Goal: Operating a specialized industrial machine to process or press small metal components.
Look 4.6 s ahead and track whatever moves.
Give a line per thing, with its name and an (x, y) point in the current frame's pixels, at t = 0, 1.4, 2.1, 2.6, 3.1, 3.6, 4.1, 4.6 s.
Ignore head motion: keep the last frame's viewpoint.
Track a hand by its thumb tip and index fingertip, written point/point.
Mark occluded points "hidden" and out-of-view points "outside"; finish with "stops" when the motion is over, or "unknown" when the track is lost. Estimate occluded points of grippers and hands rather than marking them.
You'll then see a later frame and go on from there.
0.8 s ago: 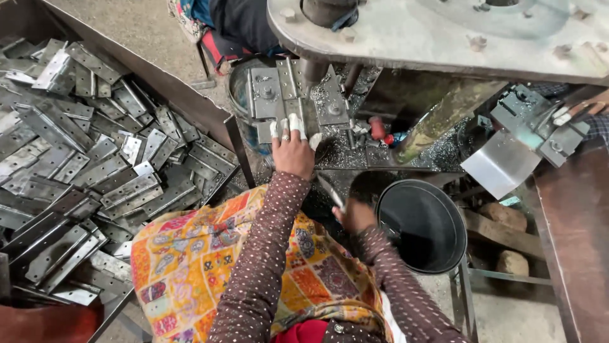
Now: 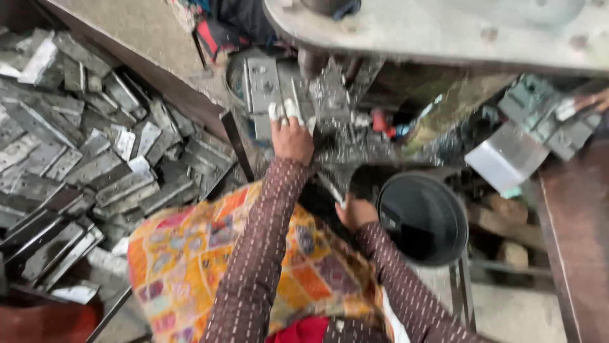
steel hinge: (296, 98) (296, 93) (293, 82) (311, 142) (281, 109) (300, 114) (296, 113) (295, 99)
left hand: (302, 129)/(300, 132) (301, 132)/(298, 137) (293, 117)/(290, 124) (309, 162)/(305, 158) (297, 131)/(297, 119) (304, 148)/(297, 148) (292, 141)/(288, 139) (300, 134)/(295, 138)

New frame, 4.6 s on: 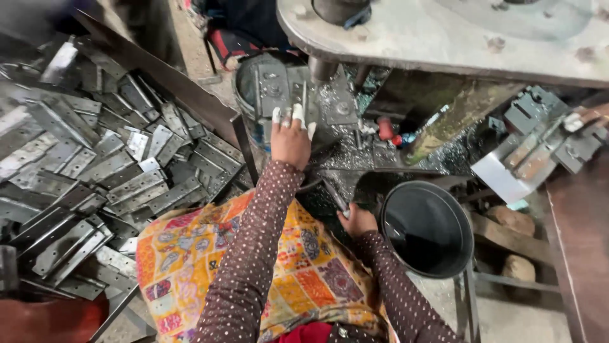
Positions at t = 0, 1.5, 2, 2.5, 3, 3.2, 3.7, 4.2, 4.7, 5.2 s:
bent metal lever handle: (336, 195) (340, 168) (340, 171) (333, 174) (328, 173) (332, 175) (331, 174) (329, 172) (327, 172) (332, 174)
steel hinge: (304, 98) (290, 104) stops
left hand: (308, 133)/(303, 137) (149, 214)/(121, 204) (149, 212)/(130, 196) (116, 192)/(92, 179) (162, 166)/(163, 168) (169, 172)/(169, 166) (188, 182)/(184, 168) (208, 190)/(199, 172) (209, 186)/(210, 183) (219, 192)/(217, 188)
right hand: (339, 212)/(351, 203) (353, 192)/(370, 193) (352, 194)/(369, 196) (343, 196)/(361, 194) (340, 199)/(357, 197) (340, 198)/(357, 195) stops

